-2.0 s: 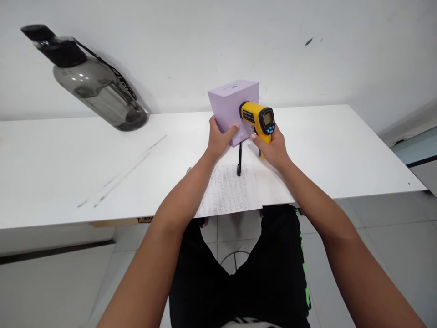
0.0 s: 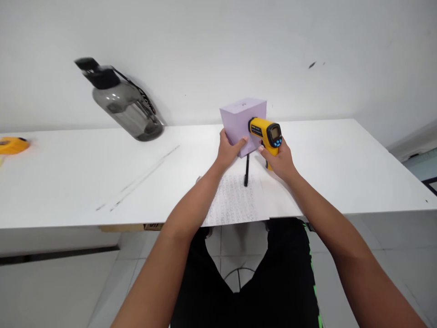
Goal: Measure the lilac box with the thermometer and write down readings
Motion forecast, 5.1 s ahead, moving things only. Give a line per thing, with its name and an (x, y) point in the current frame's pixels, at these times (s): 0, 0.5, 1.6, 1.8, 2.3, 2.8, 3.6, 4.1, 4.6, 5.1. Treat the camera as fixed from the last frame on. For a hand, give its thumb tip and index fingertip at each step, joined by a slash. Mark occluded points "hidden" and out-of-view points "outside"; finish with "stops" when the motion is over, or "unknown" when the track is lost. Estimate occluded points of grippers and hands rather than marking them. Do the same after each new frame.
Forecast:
yellow infrared thermometer: (268, 136) (266, 135) (266, 135) (266, 136) (265, 135) (265, 136) (322, 119) (319, 119) (313, 120) (310, 121)
right hand: (255, 147)/(261, 138) (254, 147)/(262, 140) (253, 147)/(262, 140) (253, 147)/(261, 139) (254, 147)/(261, 139) (254, 147)/(260, 140) (293, 129)/(328, 112) (293, 132)/(326, 111) (287, 133)/(321, 110) (284, 132)/(316, 110)

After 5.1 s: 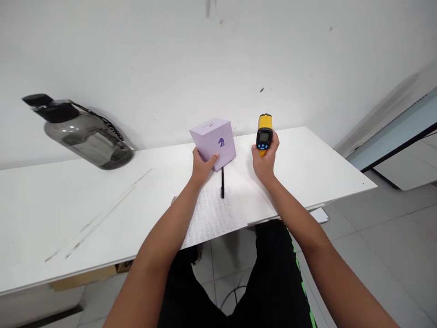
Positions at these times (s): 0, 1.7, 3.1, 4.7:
yellow infrared thermometer: (264, 135) (234, 160) stops
black pen: (223, 183) (223, 183) (240, 178) (239, 174)
right hand: (251, 145)/(272, 125) (235, 164)/(231, 159) (217, 179)/(230, 192) (221, 178)/(236, 186)

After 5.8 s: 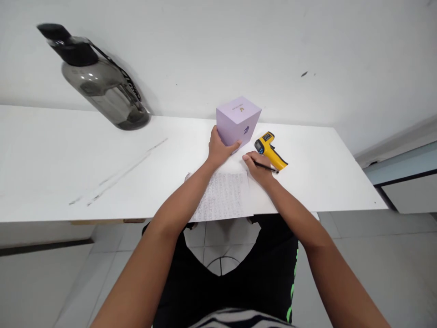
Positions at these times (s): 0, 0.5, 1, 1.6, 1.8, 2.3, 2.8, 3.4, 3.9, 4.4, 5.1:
lilac box: hidden (203, 135) (235, 124) (227, 122) (228, 125) (226, 123) (229, 124) stops
yellow infrared thermometer: (269, 150) (269, 150) (282, 150) (274, 130) (282, 141) (278, 146) (273, 148) (275, 149) (276, 150) stops
black pen: (263, 165) (215, 181) (242, 170) stops
right hand: (239, 154)/(241, 161) (226, 165)/(219, 163) (259, 152)/(264, 141) (259, 139)/(267, 130) (268, 134)/(265, 131) (260, 139)/(253, 135) stops

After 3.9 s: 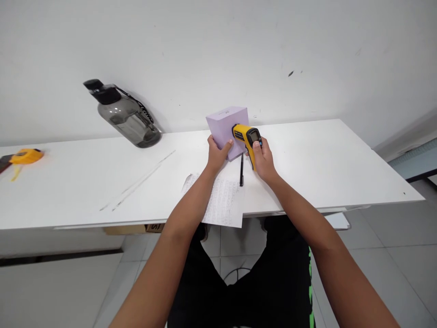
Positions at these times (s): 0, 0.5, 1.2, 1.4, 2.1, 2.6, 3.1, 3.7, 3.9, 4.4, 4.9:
yellow infrared thermometer: (249, 139) (250, 139) (250, 139) (249, 139) (249, 139) (249, 139) (249, 140) (249, 139) (256, 135) (261, 140) (259, 144)
left hand: (231, 140)/(217, 135) (232, 140)/(217, 135) (232, 139)/(218, 135) (232, 139)/(217, 135) (232, 139)/(218, 135) (233, 139)/(218, 134) (233, 140)/(218, 134) (235, 139)/(219, 134) (236, 139)/(219, 132) (234, 139)/(214, 130) (234, 139)/(209, 129)
right hand: (255, 139)/(249, 137) (255, 139)/(250, 137) (255, 139)/(249, 137) (256, 139)/(250, 137) (257, 139)/(250, 135) (258, 139)/(250, 134) (258, 139)/(251, 133) (244, 144)/(245, 128) (256, 136)/(256, 124) (256, 140)/(264, 131) (251, 148)/(264, 135)

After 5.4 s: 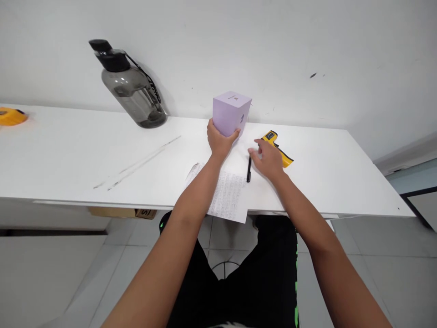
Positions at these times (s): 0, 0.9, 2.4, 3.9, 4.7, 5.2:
lilac box: (231, 114) (219, 109) stops
black pen: (249, 168) (277, 167) (271, 158) (264, 158) stops
sheet of paper with writing: (227, 194) (227, 194) (228, 174) (225, 176) stops
left hand: (240, 130)/(214, 116) (229, 123)/(205, 111) (226, 122)/(201, 111) (227, 127)/(203, 115) stops
right hand: (247, 147)/(252, 141) (241, 162)/(249, 171) (260, 137)/(240, 154) (244, 160)/(249, 169) (241, 157)/(252, 167) (241, 157)/(251, 168)

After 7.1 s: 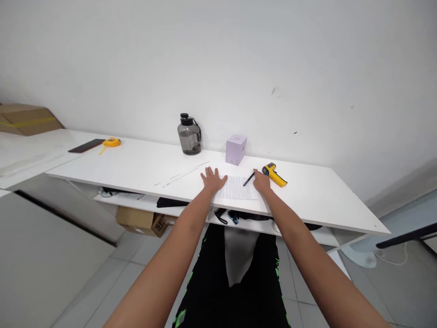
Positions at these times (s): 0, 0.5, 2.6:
yellow infrared thermometer: (273, 174) (273, 174) (251, 161)
left hand: (225, 175)/(214, 169) (225, 175)/(213, 168) (234, 157)/(229, 157)
right hand: (257, 178)/(253, 169) (256, 177)/(250, 171) (255, 157)/(251, 156)

